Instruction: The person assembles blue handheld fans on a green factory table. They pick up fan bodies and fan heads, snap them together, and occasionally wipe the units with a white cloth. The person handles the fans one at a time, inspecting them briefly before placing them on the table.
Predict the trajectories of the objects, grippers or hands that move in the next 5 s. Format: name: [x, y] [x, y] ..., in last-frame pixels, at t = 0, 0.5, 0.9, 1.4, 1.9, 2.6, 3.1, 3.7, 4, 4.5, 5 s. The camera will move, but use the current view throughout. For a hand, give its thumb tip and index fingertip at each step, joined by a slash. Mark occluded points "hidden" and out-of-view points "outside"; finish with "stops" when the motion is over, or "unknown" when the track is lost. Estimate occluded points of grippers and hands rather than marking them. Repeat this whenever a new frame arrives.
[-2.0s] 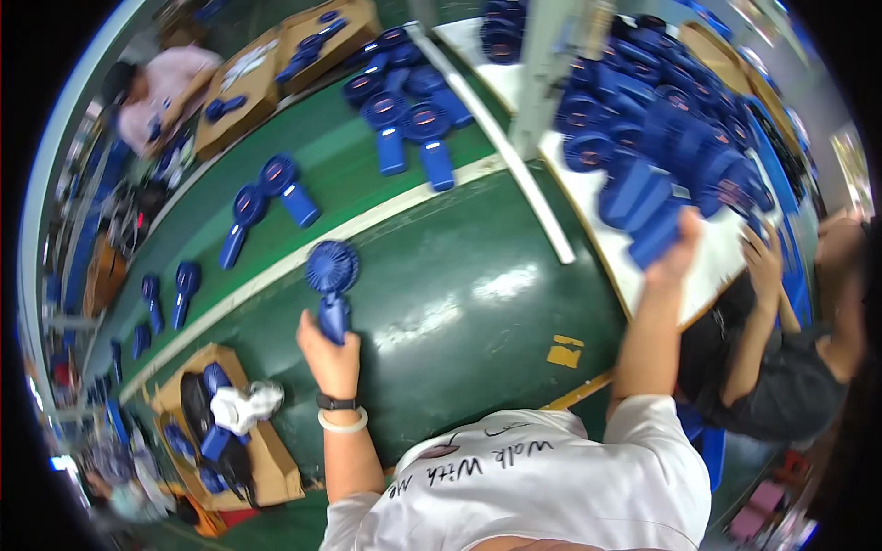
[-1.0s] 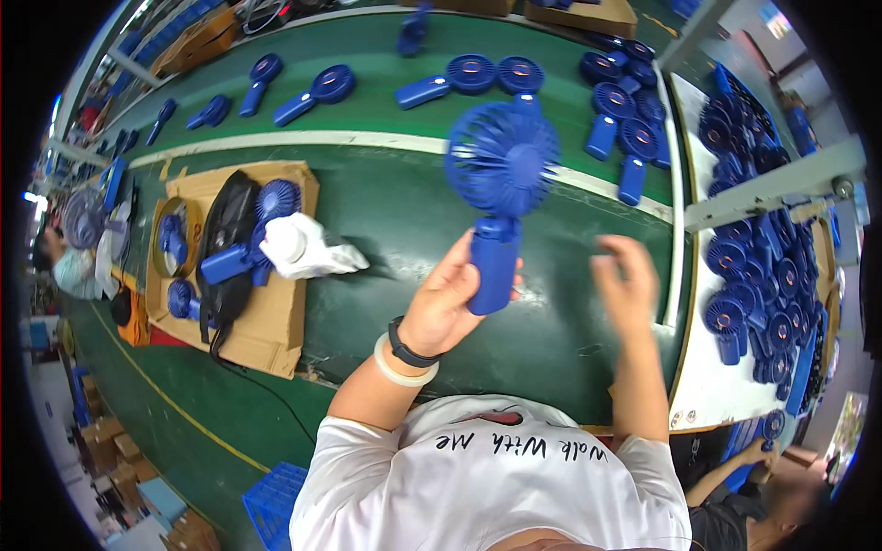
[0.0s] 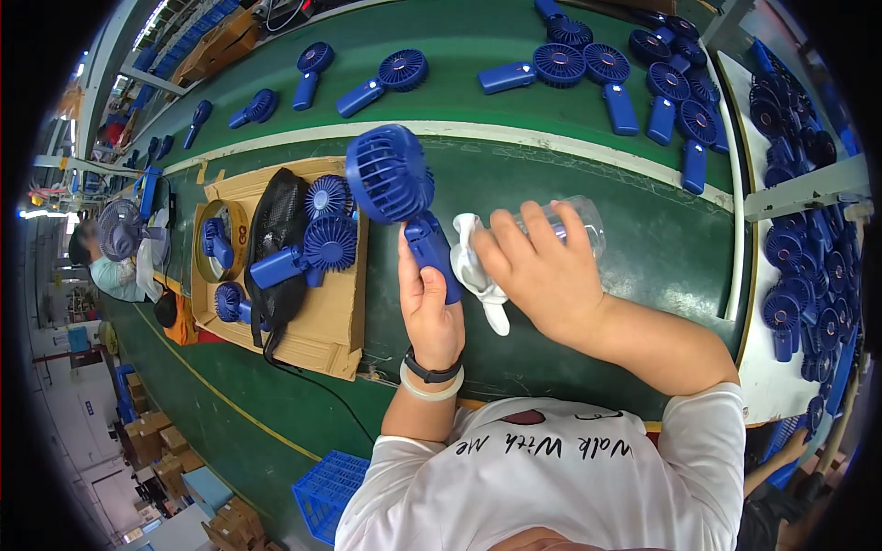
blue handheld fan: [405, 207] [415, 183] [378, 202] [559, 211] [584, 146] [567, 145] [563, 143] [555, 147] [560, 153] [574, 159] [566, 154]
clear spray bottle with white cloth: [524, 255] [550, 265] [491, 255] [403, 239] [386, 244] stops
blue handheld fan: [612, 83] [612, 83] [612, 83] [612, 83] [642, 75] [638, 70] [646, 87] [644, 102] [644, 103] [624, 101] [623, 108]
left hand: [428, 264]/[413, 223] [429, 253]/[428, 209] [384, 275]/[415, 231] [576, 293]/[573, 232] [602, 178]/[591, 153] [587, 173]/[574, 148] [583, 172]/[572, 148] [551, 163]/[569, 156] [554, 164]/[562, 142] [581, 174]/[581, 146] [574, 171]/[582, 149]
right hand: [500, 253]/[491, 229] [533, 276]/[520, 246] [499, 272]/[496, 220] [433, 251]/[420, 219] [627, 128]/[636, 110] [663, 146]/[628, 110] [667, 144]/[623, 128] [621, 165]/[617, 141] [619, 164]/[615, 139] [601, 185]/[601, 154] [720, 166]/[688, 139]

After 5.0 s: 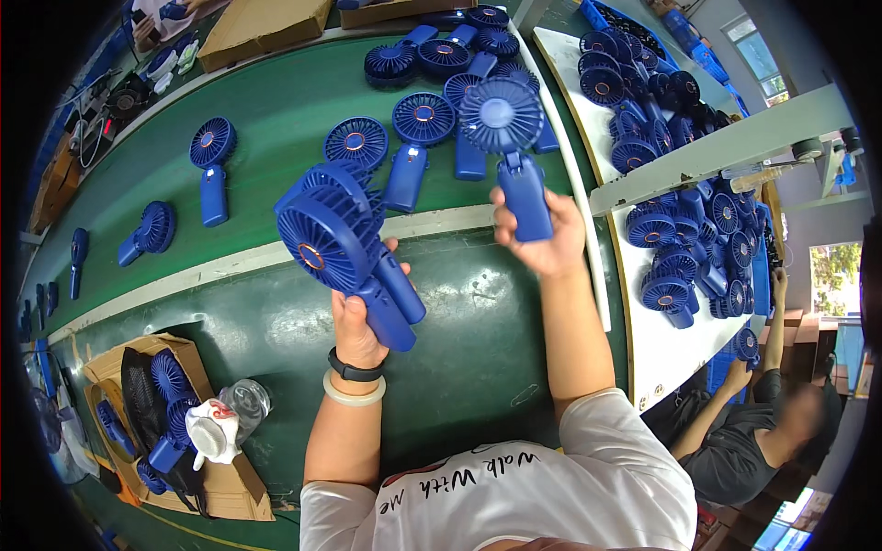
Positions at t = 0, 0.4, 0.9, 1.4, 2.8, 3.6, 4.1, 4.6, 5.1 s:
blue handheld fan: [346, 269] [349, 275] [342, 284] [344, 285] [525, 274] [733, 328] [713, 296] stops
blue handheld fan: [362, 234] [386, 234] [411, 239] [403, 244] [652, 351] hidden hidden hidden hidden
blue handheld fan: [511, 152] [497, 177] [458, 201] [456, 205] [610, 303] hidden hidden hidden hidden
blue handheld fan: [415, 142] [415, 142] [415, 142] [415, 142] [415, 142] [445, 144] [568, 278] [440, 290] [385, 279]
left hand: [352, 301]/[371, 241] [353, 303]/[379, 245] [357, 312]/[376, 254] [361, 312]/[379, 253] [478, 375]/[437, 315] [414, 180]/[403, 143] [499, 315]/[528, 271] [446, 306]/[435, 274] [412, 299]/[404, 270]
right hand: [546, 193]/[503, 168] [524, 211]/[471, 203] [459, 244]/[453, 199] [460, 245]/[454, 200] [629, 334]/[546, 292] [715, 322]/[712, 319] [713, 305]/[717, 307] [715, 327]/[724, 324] [506, 277]/[506, 260]

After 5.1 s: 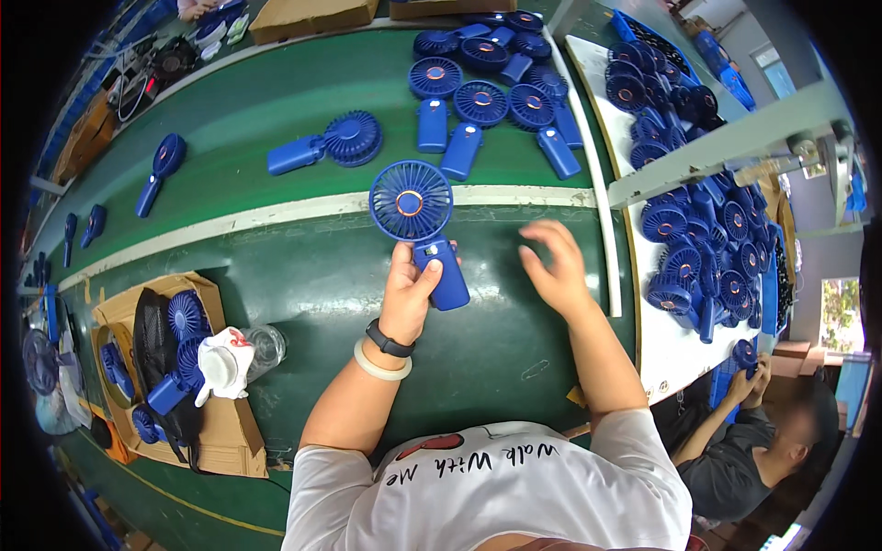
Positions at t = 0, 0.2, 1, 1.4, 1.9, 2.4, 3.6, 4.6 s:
blue handheld fan: [420, 227] [404, 221] [392, 216] [366, 217] [375, 214] [373, 217] [389, 221] [361, 239]
blue handheld fan: [331, 143] [331, 143] [343, 104] [381, 142] [447, 164] [450, 160] [413, 183] [389, 193]
left hand: [439, 259]/[433, 234] [429, 252]/[427, 227] [429, 257]/[410, 222] [419, 253]/[385, 227] [427, 260]/[411, 243] [429, 265]/[411, 246] [425, 273]/[415, 221] [424, 277]/[385, 233]
right hand: [526, 251]/[528, 234] [434, 180]/[427, 147] [365, 141]/[391, 104] [460, 184]/[433, 174] [465, 215]/[458, 197] [467, 216]/[459, 188] [429, 252]/[438, 207] [414, 145]/[427, 140]

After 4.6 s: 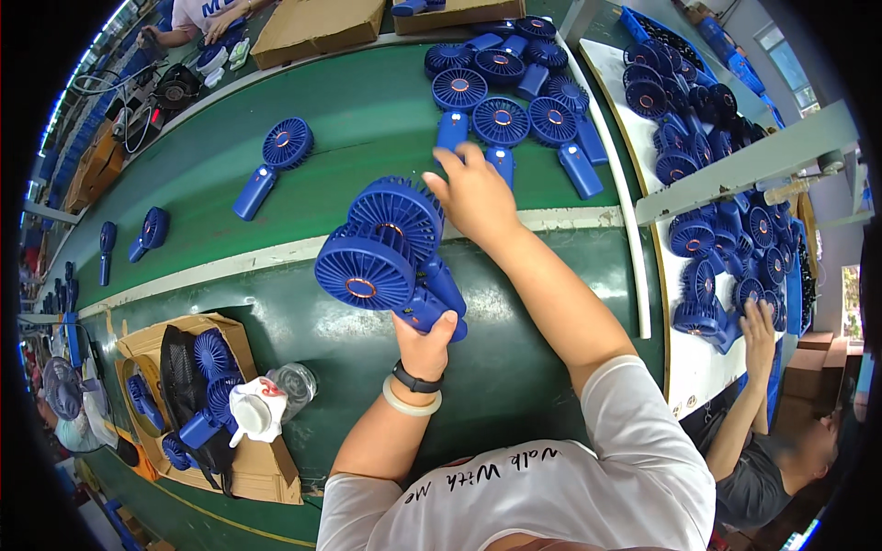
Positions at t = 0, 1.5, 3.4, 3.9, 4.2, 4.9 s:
blue handheld fan: [456, 107] [515, 206] [498, 197] hidden hidden hidden
blue handheld fan: [276, 163] [276, 163] [276, 163] [276, 163] [433, 123] [488, 184]
right hand: [434, 174]/[447, 167] [550, 221]/[501, 227] [490, 246]/[485, 206] [411, 145]/[405, 120] [386, 173]/[405, 146] [534, 209]/[477, 217]

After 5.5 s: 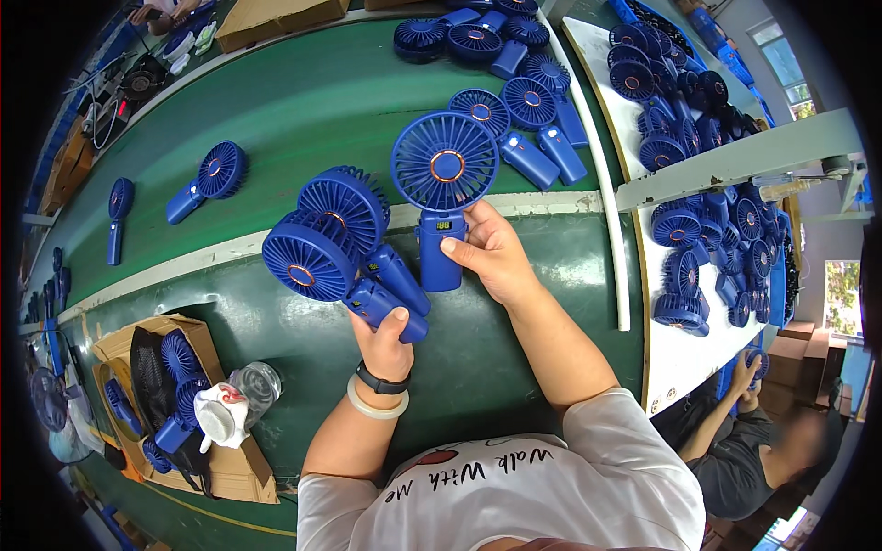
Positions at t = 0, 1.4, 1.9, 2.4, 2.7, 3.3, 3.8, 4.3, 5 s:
blue handheld fan: [340, 277] [732, 306] [701, 297] [717, 307] [717, 307] hidden hidden hidden hidden
blue handheld fan: [499, 132] [486, 126] [488, 141] [460, 197] [412, 214] [384, 213] stops
blue handheld fan: [542, 124] [542, 124] [542, 124] [542, 124] [542, 124] [526, 120] [482, 182] [490, 183] [478, 196]
left hand: [403, 309]/[363, 257] [525, 182]/[513, 157] [423, 196]/[465, 181] [409, 256]/[454, 231] [453, 265]/[415, 221] [417, 246]/[396, 211] [413, 250]/[397, 219] [411, 253]/[397, 222] [416, 256]/[388, 220]
right hand: [444, 235]/[440, 197] [725, 309]/[727, 313] [726, 321]/[724, 317] [733, 323]/[734, 302] [581, 286]/[578, 267] [534, 151]/[522, 140] [526, 203]/[471, 193] [533, 203]/[471, 195] [491, 222]/[469, 208]

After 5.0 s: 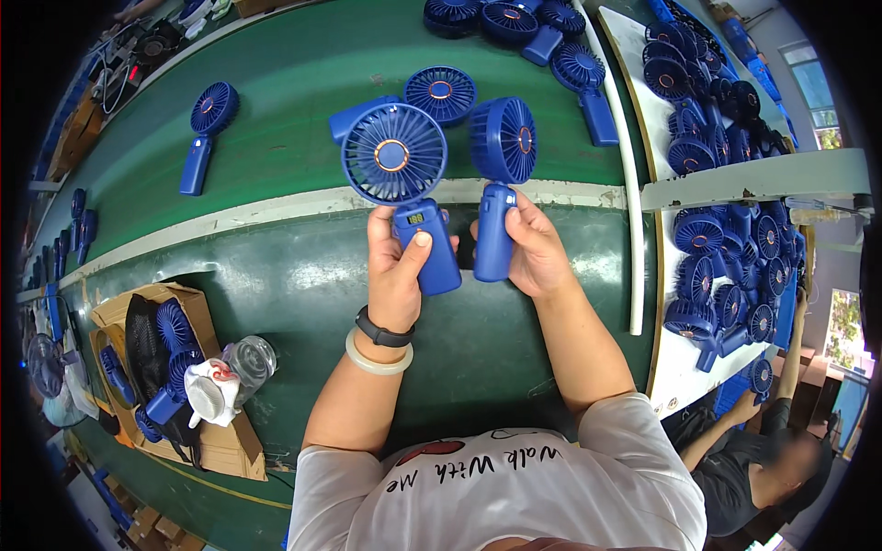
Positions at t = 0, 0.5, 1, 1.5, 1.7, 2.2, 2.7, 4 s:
blue handheld fan: [407, 190] [379, 197] [410, 211] [400, 204] [396, 202] [402, 211] [385, 208] [392, 208]
blue handheld fan: [500, 179] [508, 179] [513, 178] [462, 174] [442, 180] [452, 186] [437, 189] [440, 185]
blue handheld fan: [413, 101] [413, 101] [413, 101] [413, 101] [413, 101] [525, 84] [528, 167] [516, 173]
left hand: [430, 237]/[403, 197] [452, 254]/[425, 222] [473, 280]/[440, 217] [455, 275]/[439, 193] [420, 273]/[433, 200] [433, 299]/[436, 200] [393, 296]/[429, 198] [415, 293]/[428, 199]
right hand: [512, 208]/[490, 191] [499, 215]/[494, 186] [503, 214]/[498, 188] [472, 240]/[468, 191] [468, 205]/[464, 180] [480, 123]/[507, 101] [564, 196]/[506, 172] [505, 210]/[500, 182]

